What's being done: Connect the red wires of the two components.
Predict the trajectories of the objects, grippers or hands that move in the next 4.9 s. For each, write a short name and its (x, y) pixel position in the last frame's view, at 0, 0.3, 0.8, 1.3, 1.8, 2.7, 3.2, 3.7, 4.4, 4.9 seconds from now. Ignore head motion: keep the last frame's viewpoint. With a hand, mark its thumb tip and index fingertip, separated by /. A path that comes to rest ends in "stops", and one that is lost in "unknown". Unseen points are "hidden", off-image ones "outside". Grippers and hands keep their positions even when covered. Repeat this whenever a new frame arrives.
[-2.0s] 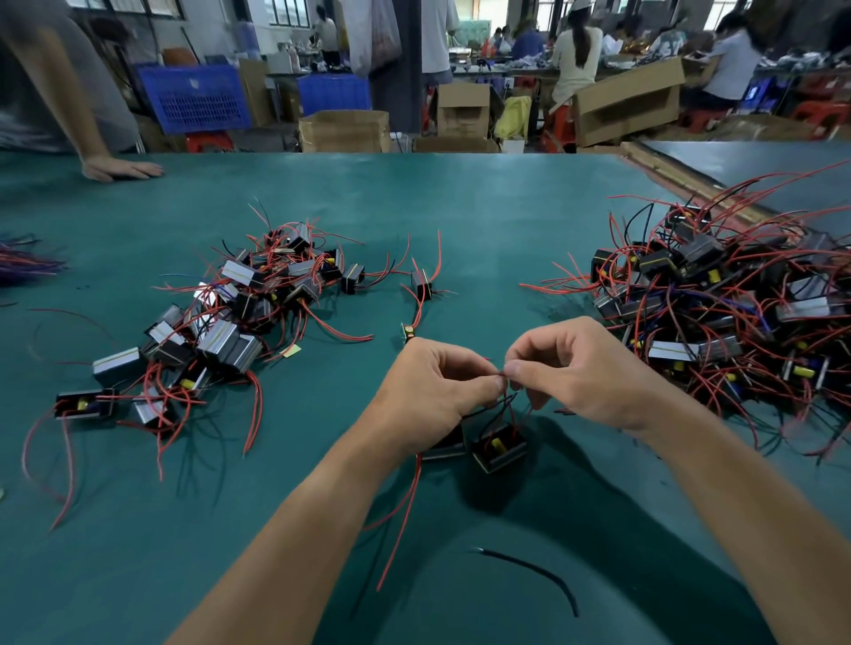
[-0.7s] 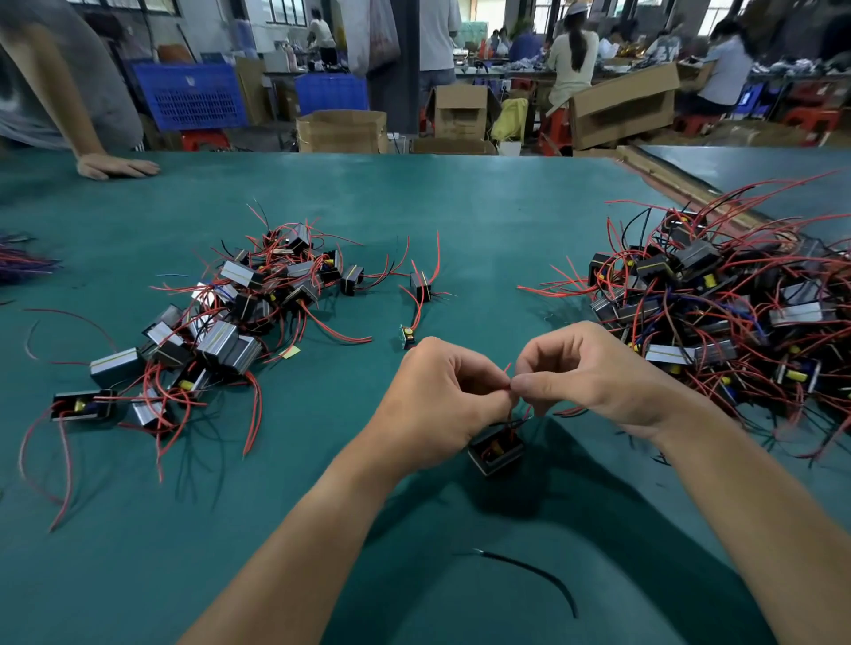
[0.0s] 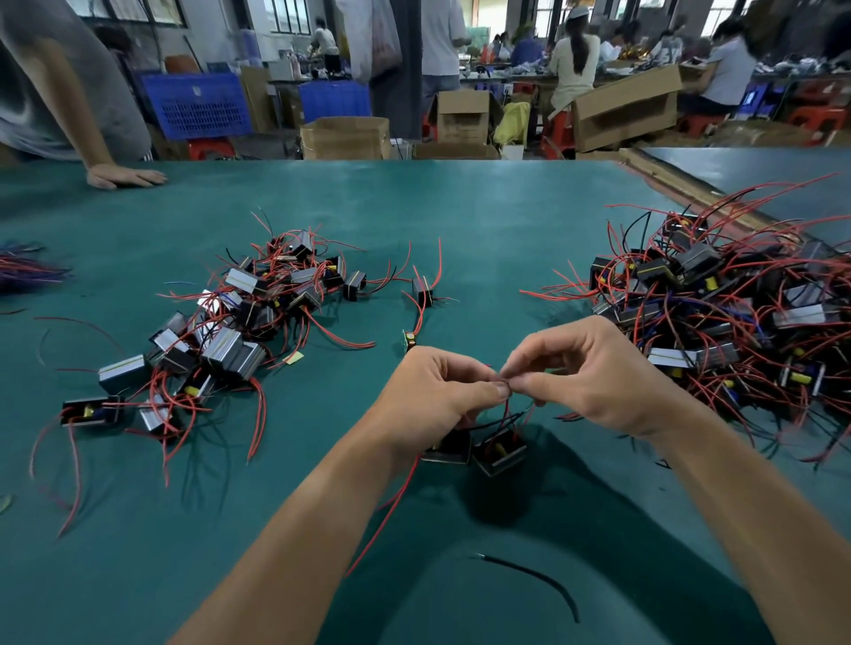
black and silver module with red wires: (448, 448) (447, 452) (439, 455) (444, 448) (449, 441) (443, 467) (447, 456) (449, 447) hidden hidden
black and silver module with red wires: (500, 452) (499, 454) (498, 454) (500, 455) (497, 452) (499, 484) (501, 462) (495, 453) stops
left hand: (503, 394)/(507, 398) (505, 399)/(510, 407) (498, 405)/(504, 411) (505, 398)/(501, 408) (496, 389)/(498, 398) (506, 426)/(507, 425) (502, 389)/(500, 403) (495, 388)/(497, 400) (498, 389)/(501, 403) (506, 406)/(509, 420)
right hand: (508, 385)/(503, 382) (506, 389)/(501, 385) (503, 392)/(496, 393) (515, 398)/(516, 412) (506, 388)/(503, 388) (504, 406)/(511, 405) (507, 393)/(526, 403) (501, 385)/(508, 395) (503, 390)/(513, 394) (505, 395)/(517, 409)

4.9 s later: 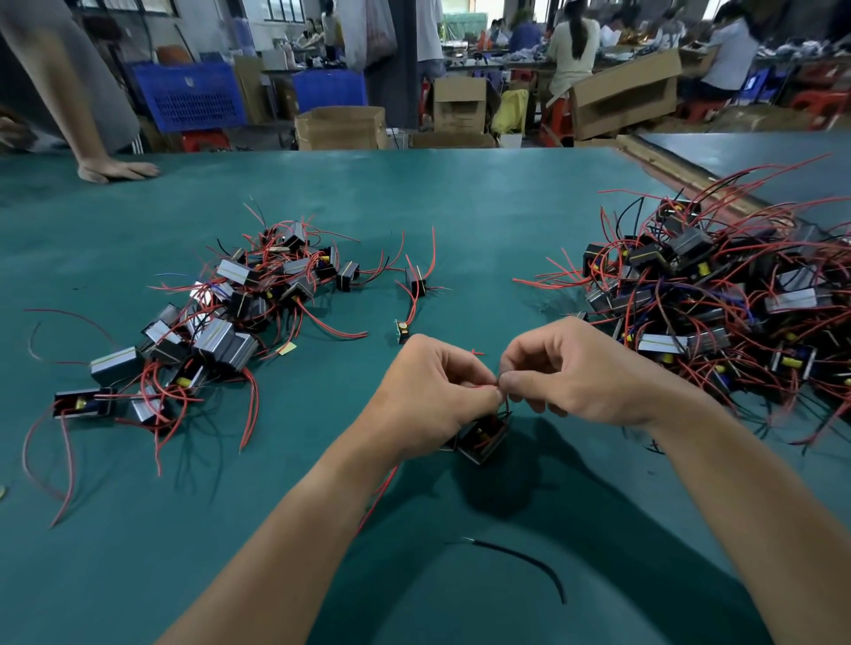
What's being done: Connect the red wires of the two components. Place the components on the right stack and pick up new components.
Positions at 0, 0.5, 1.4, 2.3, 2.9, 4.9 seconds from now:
black and silver module with red wires: hidden hidden (438, 422) (666, 150) hidden hidden
black and silver module with red wires: (483, 439) (483, 434) (487, 394) hidden hidden hidden
left hand: (497, 393)/(499, 405) (500, 367)/(489, 386) (465, 328)/(466, 340) (424, 335)/(426, 340) (449, 351)/(447, 371) unknown
right hand: (496, 381)/(507, 395) (494, 351)/(502, 374) (461, 409)/(473, 372) (726, 125)/(705, 140) (434, 320)/(438, 305) (236, 350)/(231, 316)

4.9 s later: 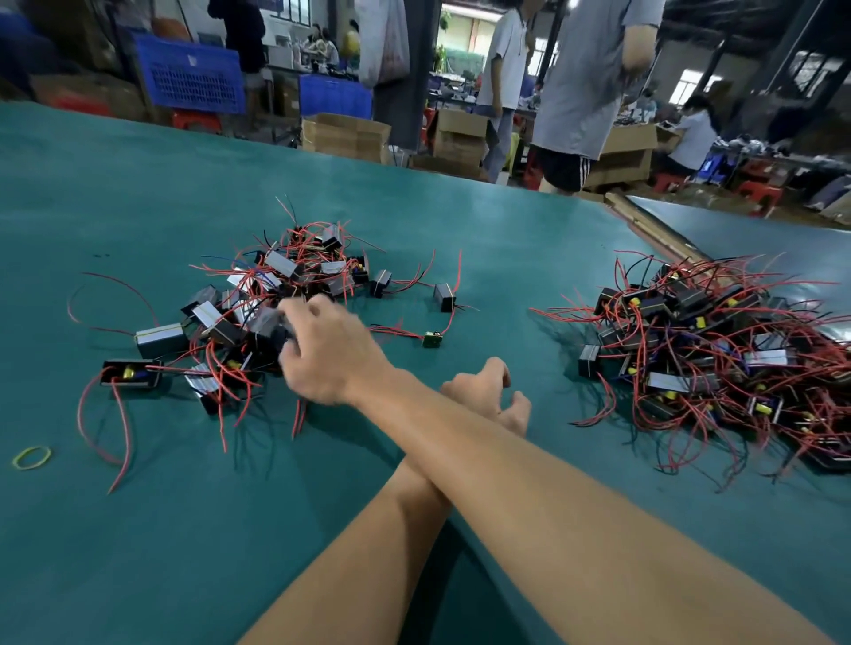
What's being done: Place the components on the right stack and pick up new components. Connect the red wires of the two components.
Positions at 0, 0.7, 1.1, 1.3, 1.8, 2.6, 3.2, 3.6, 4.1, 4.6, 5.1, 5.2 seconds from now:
black and silver module with red wires: (267, 323) (315, 334) (395, 222) (420, 229) (480, 264) (468, 336) (472, 379) (462, 401) (465, 405) (476, 406) (480, 413) (481, 412)
black and silver module with red wires: (283, 338) (331, 331) (418, 226) (442, 237) (502, 271) (520, 353) (558, 322) (543, 337) (541, 350) (539, 363) stops
right hand: (289, 340)/(284, 306) (319, 352)/(323, 325) (393, 230)/(409, 220) (416, 236)/(432, 234) (478, 274)/(491, 268) (508, 330)/(510, 344) (548, 325)/(544, 323) (534, 337)/(538, 345) (528, 388)/(506, 373) (560, 406)/(515, 395) (562, 414)/(531, 406) (537, 423)/(529, 410)

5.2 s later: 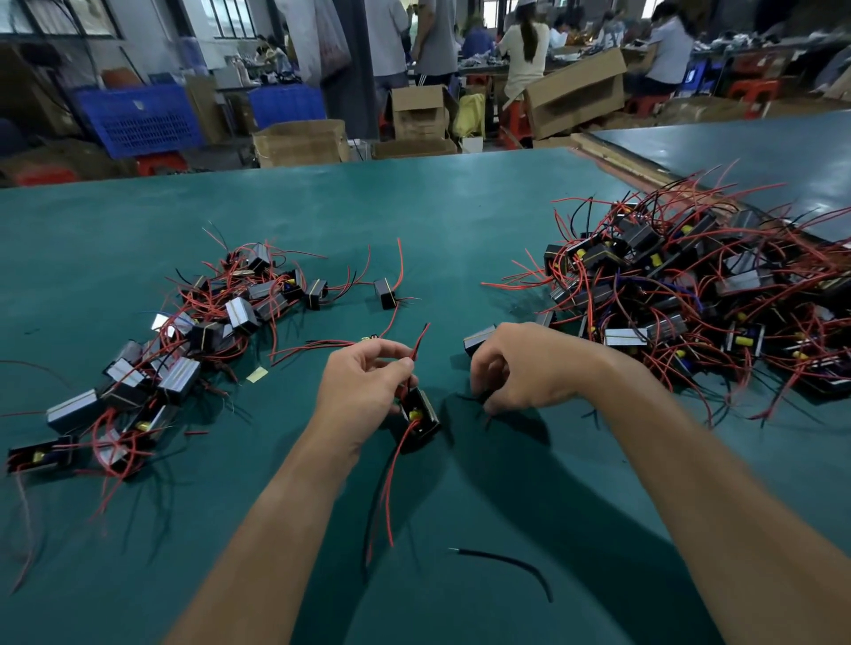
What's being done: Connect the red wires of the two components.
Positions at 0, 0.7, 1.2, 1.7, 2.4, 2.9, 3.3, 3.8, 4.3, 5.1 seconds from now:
black and silver module with red wires: (419, 415) (423, 420) (438, 426) (432, 423) (421, 425) (417, 431) (409, 414) (417, 412) (419, 424) (386, 455)
black and silver module with red wires: (479, 340) hidden hidden hidden hidden hidden hidden hidden (497, 398) (502, 395)
left hand: (406, 363)/(413, 360) (407, 373)/(391, 358) (429, 385)/(425, 368) (409, 364)/(417, 361) (391, 375)/(410, 354) (404, 341)/(413, 349) (400, 332)/(411, 336) (397, 350)/(419, 331) (402, 367)/(429, 344) (426, 362)/(439, 363)
right hand: (486, 412)/(475, 400) (462, 327)/(473, 348) (455, 355)/(446, 345) (473, 343)/(460, 344) (465, 349)/(455, 361) (462, 328)/(461, 337) (444, 364)/(427, 374) (426, 388)/(409, 386) (437, 350)/(440, 356) (444, 345)/(448, 350)

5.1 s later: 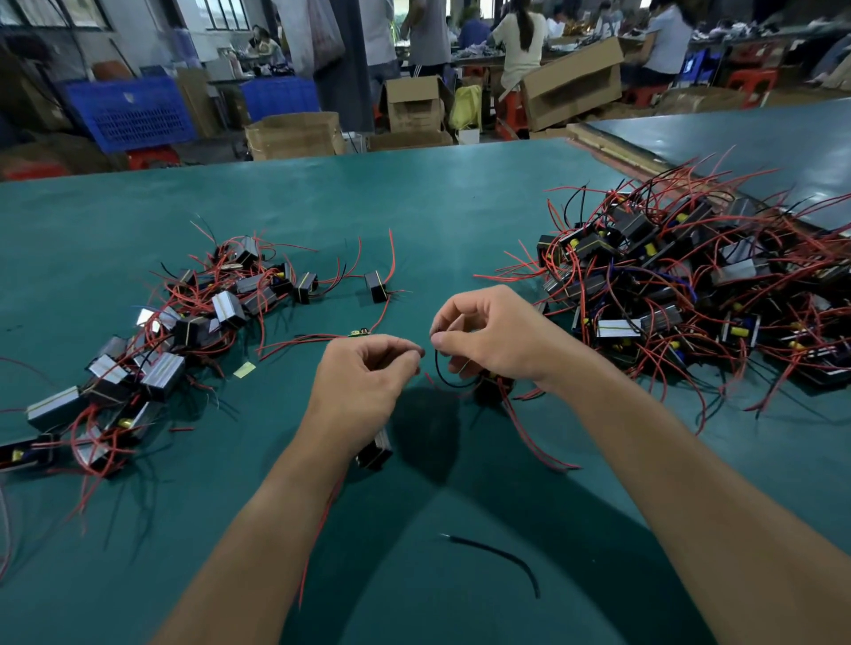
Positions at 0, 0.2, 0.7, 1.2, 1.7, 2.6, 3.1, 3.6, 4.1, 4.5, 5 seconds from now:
black and silver module with red wires: (374, 450) (370, 437) (385, 440) (387, 440) (390, 442) stops
black and silver module with red wires: (492, 388) (493, 383) (486, 384) (486, 384) (477, 405) (482, 381) (485, 386) stops
left hand: (415, 356)/(426, 356) (405, 346)/(400, 344) (420, 377)/(415, 366) (391, 395)/(417, 374) (399, 387)/(427, 370) (392, 358)/(417, 345) (413, 355)/(429, 361) (424, 362)/(441, 359) (436, 363)/(443, 359) (424, 359)/(435, 365) (428, 372)/(436, 375)
right hand: (432, 338)/(436, 343) (432, 330)/(434, 340) (430, 335)/(432, 345) (425, 351)/(427, 362) (433, 384)/(419, 378) (419, 345)/(425, 354) (425, 343)/(429, 350) (424, 347)/(429, 351) (433, 341)/(447, 356) (428, 349)/(422, 355) (434, 360)/(427, 366)

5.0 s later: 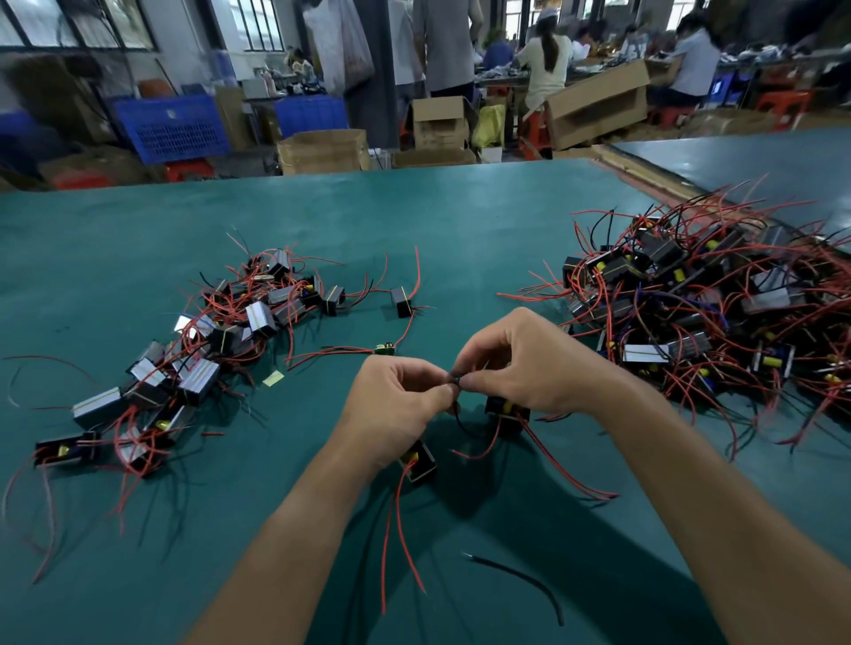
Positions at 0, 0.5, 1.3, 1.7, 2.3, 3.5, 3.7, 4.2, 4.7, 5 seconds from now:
black and silver module with red wires: (507, 408) (506, 411) (504, 418) (501, 421) (490, 429) stops
left hand: (453, 389)/(460, 393) (453, 395)/(459, 394) (449, 385)/(456, 388) (441, 382)/(452, 382) (441, 383)/(447, 382) (447, 385)/(450, 381) (449, 384)/(452, 380) (454, 385)/(454, 391) (457, 381)/(457, 388) (463, 389)/(457, 382)
right hand: (459, 378)/(452, 384) (463, 381)/(458, 387) (456, 374)/(472, 387) (459, 369)/(452, 368) (454, 370)/(443, 374) (455, 370)/(446, 369) (457, 372)/(448, 367) (458, 374)/(452, 362) (464, 376)/(457, 374) (459, 381)/(451, 374)

